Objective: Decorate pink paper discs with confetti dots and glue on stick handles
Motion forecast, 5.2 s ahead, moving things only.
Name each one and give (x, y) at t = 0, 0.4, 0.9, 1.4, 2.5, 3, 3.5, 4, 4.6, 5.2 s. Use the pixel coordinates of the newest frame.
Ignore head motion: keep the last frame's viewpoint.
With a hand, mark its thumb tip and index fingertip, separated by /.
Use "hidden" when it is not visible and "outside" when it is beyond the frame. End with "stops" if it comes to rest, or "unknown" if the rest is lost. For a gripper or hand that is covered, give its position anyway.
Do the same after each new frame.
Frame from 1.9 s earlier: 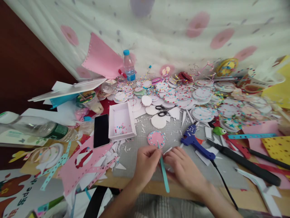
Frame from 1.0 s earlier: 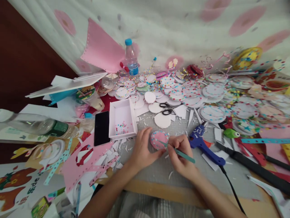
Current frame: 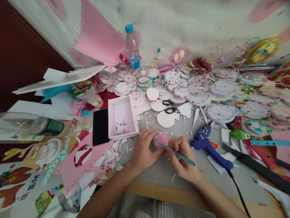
teal tweezers: (178, 154) (180, 156) (173, 160) (173, 160) (202, 149) (190, 145) (209, 151) (177, 126) (126, 121) (133, 117)
left hand: (165, 148)/(161, 133) (164, 147)/(161, 134) (161, 147)/(161, 134) (160, 147)/(161, 135) (166, 149)/(161, 135) (166, 147)/(163, 137) (142, 149)/(142, 136) (128, 151)/(131, 138) stops
right hand: (169, 148)/(177, 152) (171, 150)/(178, 156) (167, 154)/(170, 160) (167, 154)/(170, 160) (193, 143)/(202, 148) (183, 141)/(184, 142) (198, 146)/(198, 140) (163, 126)/(167, 126) (121, 123)/(121, 124) (125, 119)/(128, 119)

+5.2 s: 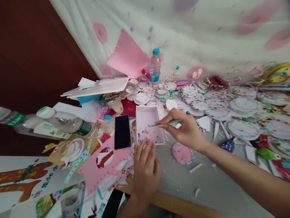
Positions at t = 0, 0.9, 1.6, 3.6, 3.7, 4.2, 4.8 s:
teal tweezers: (166, 123) (237, 172) (245, 173) (186, 185) stops
blue hot glue gun: (228, 146) (228, 146) (228, 146) hidden (246, 186) (231, 180) (229, 180)
left hand: (151, 158)/(156, 143) (193, 165)/(195, 165) (204, 164)/(201, 166) (190, 172)/(190, 187) (191, 172)/(190, 187) (190, 174)/(190, 189) (190, 175)/(189, 189)
right hand: (158, 125)/(161, 125) (226, 171)/(231, 173) (236, 171)/(242, 172) unknown

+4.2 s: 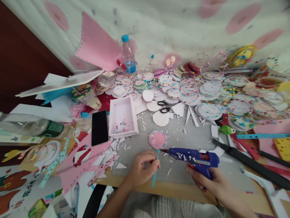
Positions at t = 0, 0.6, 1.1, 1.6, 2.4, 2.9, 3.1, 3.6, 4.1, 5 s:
teal tweezers: (155, 170) (155, 170) (155, 170) (155, 170) (161, 171) (170, 148) (191, 145) (182, 144) (178, 145) (178, 145)
blue hot glue gun: (193, 158) (192, 159) (192, 158) (192, 158) (203, 153) stops
left hand: (159, 160)/(159, 173) (159, 160)/(158, 172) (159, 161)/(158, 173) (159, 161)/(158, 173) (160, 154)/(163, 166) (163, 137)/(162, 151) (154, 140)/(154, 135) (164, 147)/(158, 125) (162, 146)/(161, 130) (161, 145)/(160, 130)
right hand: (188, 168)/(194, 177) (187, 168)/(191, 174) (188, 168)/(191, 174) (189, 168)/(192, 174) (188, 169)/(190, 165) (169, 149)/(173, 161) (183, 139)/(191, 144) (175, 139)/(182, 143) (172, 140)/(179, 144) (172, 141)/(179, 145)

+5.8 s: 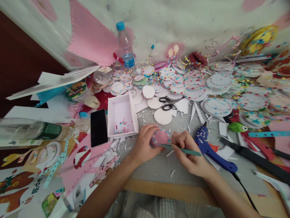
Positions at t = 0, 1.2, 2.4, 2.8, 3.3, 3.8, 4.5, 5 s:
pink paper disc with confetti rim: (160, 138) (158, 141) (156, 142) (157, 141) (161, 139) stops
teal tweezers: (181, 150) (176, 121) (151, 116) (191, 128) (185, 135) (187, 136) (195, 138) (174, 166)
left hand: (163, 146)/(162, 130) (170, 157)/(160, 126) (169, 158)/(159, 126) (162, 148)/(161, 131) (156, 139)/(161, 136) (154, 137)/(161, 136) (155, 137)/(160, 137) (169, 155)/(174, 167)
right hand: (175, 145)/(183, 150) (168, 124)/(163, 122) (142, 120)/(140, 119) (181, 129)/(176, 129) (176, 135)/(173, 134) (180, 136)/(176, 134) (185, 138)/(180, 134) (181, 181)/(165, 181)

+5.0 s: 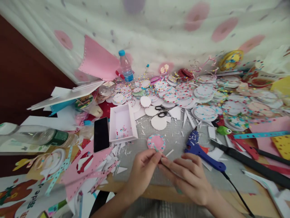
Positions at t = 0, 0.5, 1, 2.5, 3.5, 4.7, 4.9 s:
teal tweezers: (167, 162) (148, 166) (155, 160) (156, 159) (162, 154) (177, 146) (177, 146)
blue hot glue gun: (200, 153) (199, 152) (196, 161) (197, 161) (197, 145) stops
left hand: (162, 152)/(167, 163) (149, 154)/(151, 163) (158, 158)/(158, 167) (156, 158)/(157, 168) (159, 142)/(161, 155) (163, 146)/(160, 131) (163, 146)/(160, 131)
right hand: (173, 176)/(159, 175) (199, 156)/(203, 147) (192, 171)/(193, 173) (191, 167)/(192, 167) (163, 157)/(165, 166) (172, 144)/(178, 146) (172, 144)/(178, 146)

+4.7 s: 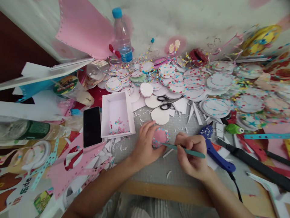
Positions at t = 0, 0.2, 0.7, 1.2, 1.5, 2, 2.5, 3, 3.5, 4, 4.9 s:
teal tweezers: (185, 150) (184, 151) (183, 151) (185, 147) (181, 145) (182, 147) (181, 152) (180, 154) (200, 143) (206, 129) (175, 135)
left hand: (164, 144)/(162, 128) (163, 145)/(162, 128) (162, 145)/(162, 128) (164, 144)/(162, 129) (163, 144)/(162, 129) (162, 145)/(162, 129) (162, 146)/(163, 129) (163, 146)/(162, 129) (169, 148)/(161, 126) (168, 151)/(162, 128) (166, 146)/(163, 133)
right hand: (178, 146)/(186, 150) (178, 147)/(187, 152) (176, 148)/(187, 153) (180, 142)/(189, 148) (178, 142)/(185, 147) (177, 144)/(185, 148) (174, 151)/(184, 155) (174, 154)/(183, 157) (196, 139)/(206, 142) (195, 126)/(188, 134) (166, 139)/(164, 141)

